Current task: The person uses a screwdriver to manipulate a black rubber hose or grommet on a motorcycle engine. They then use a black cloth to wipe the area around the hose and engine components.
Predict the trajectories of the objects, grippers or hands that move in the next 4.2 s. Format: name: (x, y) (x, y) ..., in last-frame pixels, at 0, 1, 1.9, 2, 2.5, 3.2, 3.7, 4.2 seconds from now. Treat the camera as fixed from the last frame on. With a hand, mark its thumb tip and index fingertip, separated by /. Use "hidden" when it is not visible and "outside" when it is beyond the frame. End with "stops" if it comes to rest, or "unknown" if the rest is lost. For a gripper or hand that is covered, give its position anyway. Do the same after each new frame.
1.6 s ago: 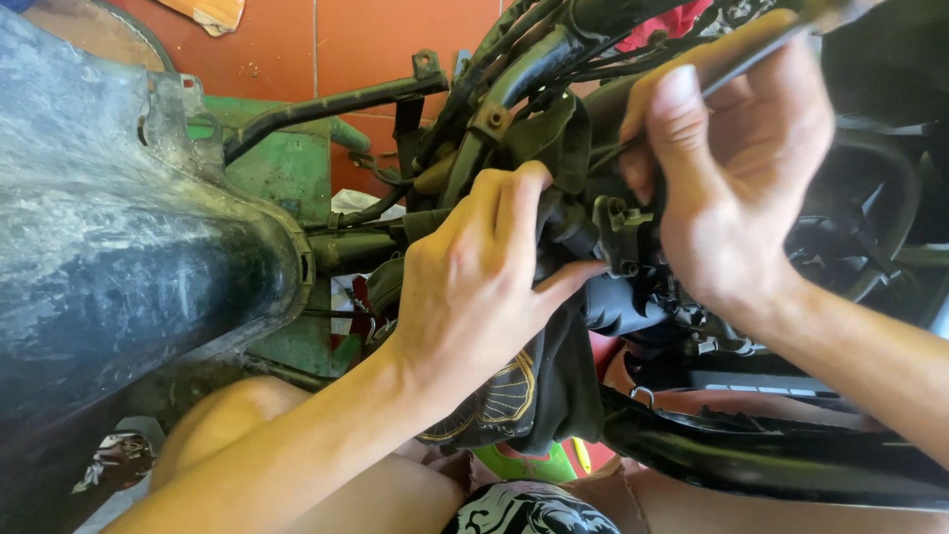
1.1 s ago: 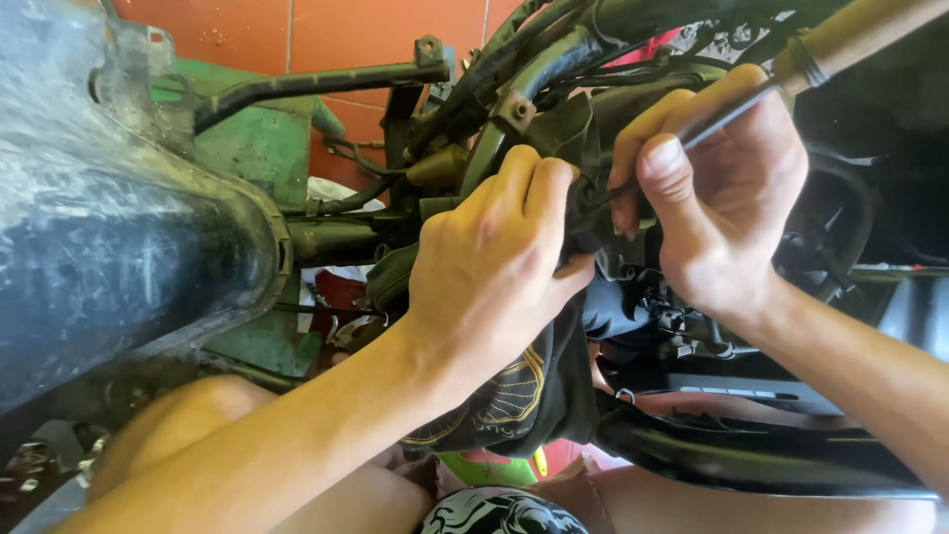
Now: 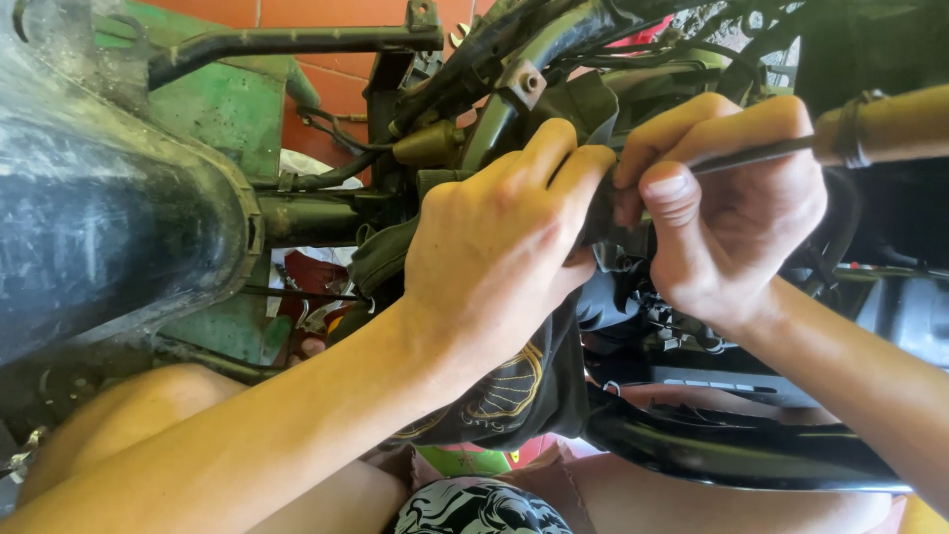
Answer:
wooden-handled screwdriver: (838, 136) (817, 71) (739, 108) (740, 108) (779, 71) (811, 58) (821, 39) (788, 45)
black cloth with yellow bicycle print: (526, 363) (534, 357) (537, 360) (537, 360) (541, 357) (544, 351) (548, 344) (550, 343)
left hand: (591, 264)/(589, 177) (579, 251)/(601, 170) (579, 242)/(605, 171) (577, 243)/(608, 169) (577, 244)/(600, 170) (578, 244)/(607, 164) (577, 244)/(608, 165) (576, 242)/(598, 171)
right hand: (665, 164)/(691, 163) (668, 128)/(672, 133) (670, 126)/(677, 133) (673, 125)/(677, 136) (673, 124)/(672, 135) (675, 124)/(674, 128) (701, 105)/(688, 118) (684, 103)/(678, 125)

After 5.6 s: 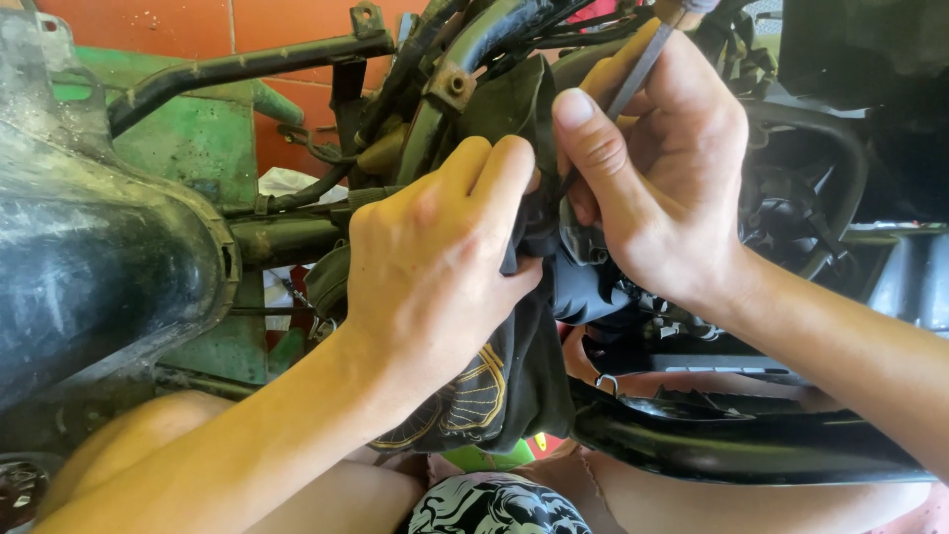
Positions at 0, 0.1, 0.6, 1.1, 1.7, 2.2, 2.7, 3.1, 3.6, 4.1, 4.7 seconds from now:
wooden-handled screwdriver: (675, 15) (671, 16) (658, 34) (719, 55) (709, 17) outside (619, 13) (574, 46) (586, 50) stops
black cloth with yellow bicycle print: (504, 356) (508, 355) (507, 356) (503, 357) (504, 357) (492, 367) (479, 356) (477, 356) (498, 376) (500, 369) (477, 352)
black rubber spark plug cap: (543, 211) (543, 210) (544, 219) (542, 209) (548, 204) (553, 184) (533, 162) (536, 146) (546, 141) (563, 142) (547, 151)
left hand: (527, 256)/(506, 192) (525, 261)/(508, 190) (528, 259)/(513, 182) (525, 236)/(507, 181) (542, 230)/(509, 182) (550, 230)/(549, 124) (544, 200)/(511, 132) (494, 184)/(514, 134) (538, 187)/(551, 140) (545, 190)/(539, 106) (494, 165)/(542, 115)
right hand: (567, 98)/(586, 117) (565, 98)/(585, 117) (553, 119)/(568, 133) (572, 128)/(588, 152) (587, 87)/(597, 108) outside (557, 194)/(616, 129) (530, 175)/(585, 133) (543, 164)/(600, 140) (537, 163)/(593, 140) (548, 172)/(598, 143)

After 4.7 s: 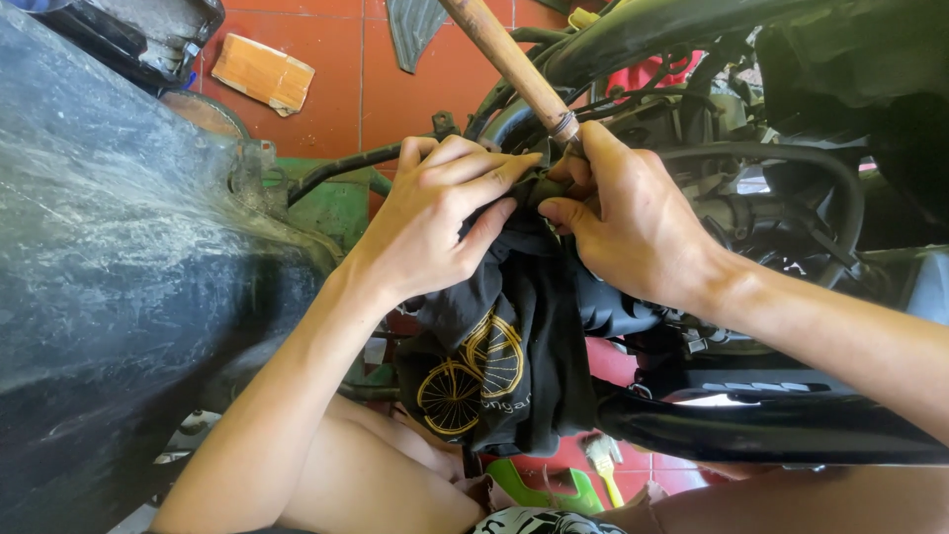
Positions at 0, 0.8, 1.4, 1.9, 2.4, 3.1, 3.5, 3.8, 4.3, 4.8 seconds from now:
wooden-handled screwdriver: (565, 129) (562, 128) (564, 129) (565, 128) (566, 124) (565, 122) (571, 108) (582, 91) (594, 70) (587, 118)
black cloth with yellow bicycle print: (501, 326) (488, 321) (486, 323) (486, 321) (485, 322) (479, 317) (484, 319) (487, 318) (482, 296) (474, 291)
black rubber spark plug cap: (544, 190) (535, 187) (534, 190) (534, 194) (533, 191) (533, 186) (530, 184) (532, 169) (549, 143) (566, 93)
left hand: (508, 200)/(536, 167) (496, 177)/(511, 164) (509, 201)/(539, 169) (514, 202)/(538, 171) (504, 193)/(535, 170) (518, 194)/(530, 161) (505, 186)/(495, 192) (468, 174)/(497, 176) (463, 130)/(460, 136) (451, 127)/(455, 132)
right hand: (552, 206)/(579, 183) (550, 205)/(570, 176) (547, 208)/(555, 170) (548, 206)/(540, 146) (548, 203)/(551, 169) (547, 198)/(537, 143) (538, 197)/(539, 159) (537, 179)/(549, 153) (575, 141)/(603, 139) (606, 83)/(626, 95)

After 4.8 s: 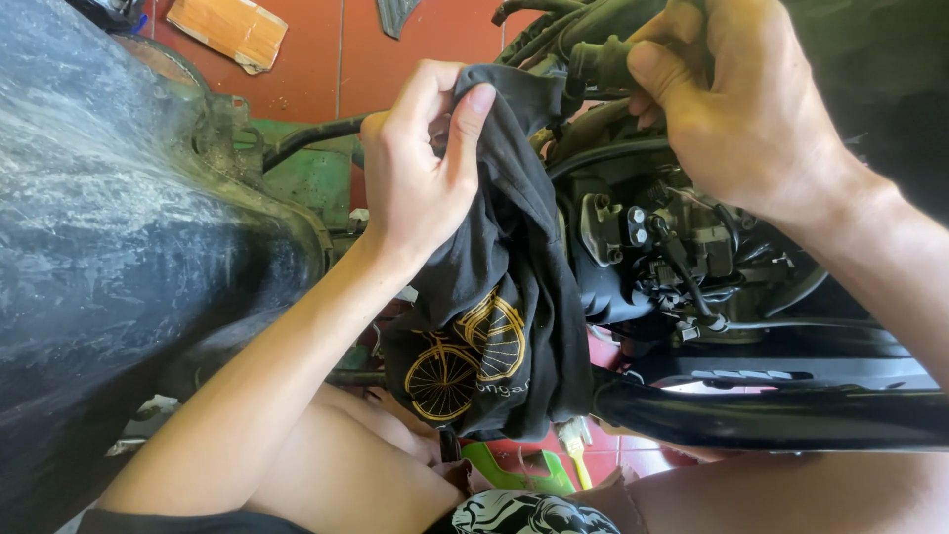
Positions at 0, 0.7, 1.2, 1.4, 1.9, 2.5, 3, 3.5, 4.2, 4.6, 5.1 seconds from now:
wooden-handled screwdriver: (620, 93) (596, 79) (577, 69) (569, 80) (564, 97) (541, 124) (541, 118) (573, 79) (560, 93) (539, 111) (591, 47)
black cloth with yellow bicycle print: (492, 274) (511, 283) (518, 293) (521, 293) (518, 300) (512, 305) (509, 307) (516, 288) (516, 297) (510, 314) (523, 317)
black rubber spark plug cap: (601, 64) (585, 91) (559, 132) (561, 136) (551, 146) (547, 162) (545, 160) (560, 141) (560, 151) (549, 153) (592, 114)
left hand: (481, 91)/(480, 98) (536, 114)/(555, 101) (528, 144)/(496, 157) (532, 146)/(533, 139) (532, 150)/(519, 158) (537, 164)/(522, 162) (523, 152)/(521, 152) (524, 121)/(531, 109) (540, 163)/(549, 145) (533, 165)/(521, 162) (458, 135)/(490, 114)
right hand: (644, 56)/(668, 70) (607, 84)/(637, 73) (581, 138)/(622, 135) (582, 144)/(615, 142) (570, 173)/(603, 154) (592, 179)/(593, 174) (564, 189)/(586, 170) (573, 164)/(607, 140) (572, 178)/(601, 150) (553, 193)/(577, 159) (611, 147)/(626, 111)

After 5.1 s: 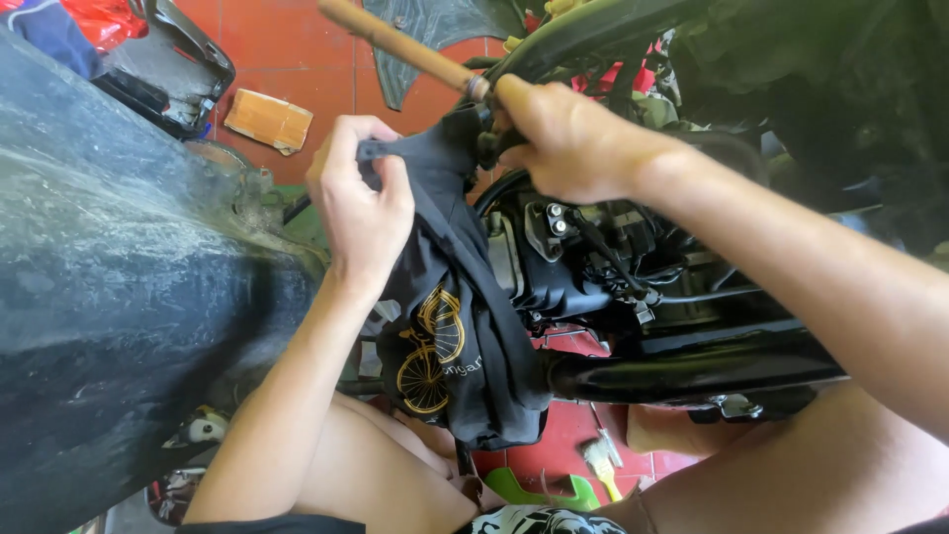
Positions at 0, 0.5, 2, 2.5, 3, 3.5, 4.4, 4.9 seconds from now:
wooden-handled screwdriver: (477, 89) (479, 62) (536, 126) (529, 125) (624, 147) (670, 139) hidden hidden
black cloth with yellow bicycle print: (452, 297) (450, 315) (451, 312) (450, 312) (444, 315) (464, 323) (447, 332) (391, 416)
black rubber spark plug cap: (492, 136) (500, 135) (521, 208) (522, 199) (496, 163) (485, 154) (450, 158) (302, 279)
left hand: (380, 163)/(398, 144) (488, 160)/(501, 130) (483, 192)/(515, 202) (489, 200)/(496, 190) (478, 172)/(485, 150) (467, 167)/(480, 141) (422, 178)/(438, 146) (295, 265)/(302, 245)
right hand: (514, 158)/(516, 130) (520, 144)/(511, 107) (532, 189)/(561, 182) (543, 167)/(578, 162) (697, 162)/(681, 170) (734, 147)/(716, 164) (523, 184)/(514, 169) (343, 225)/(345, 244)

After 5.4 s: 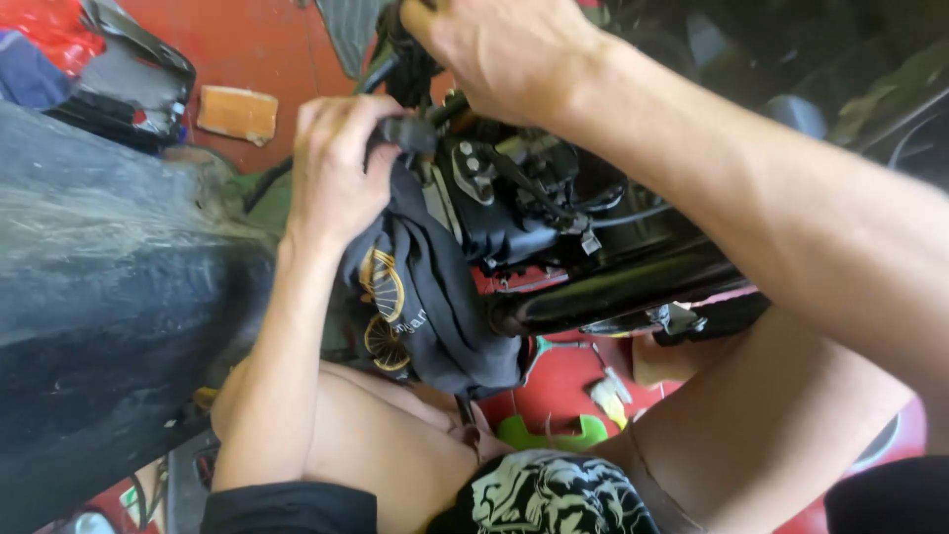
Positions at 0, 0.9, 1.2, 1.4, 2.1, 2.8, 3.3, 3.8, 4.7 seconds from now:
black cloth with yellow bicycle print: (423, 289) (408, 268) (401, 258) (386, 232) (395, 250) (391, 240) (396, 226) (408, 243) (418, 253)
black rubber spark plug cap: (408, 136) (394, 122) (394, 115) (409, 111) (390, 118) (388, 112) hidden hidden hidden
left hand: (400, 142)/(400, 113) (396, 142)/(385, 117) (357, 146)/(356, 135) (317, 118)/(333, 112) (383, 121)/(367, 106) (282, 105)/(291, 121) (341, 87)/(372, 112) (393, 148)/(392, 117) (387, 119)/(380, 111)

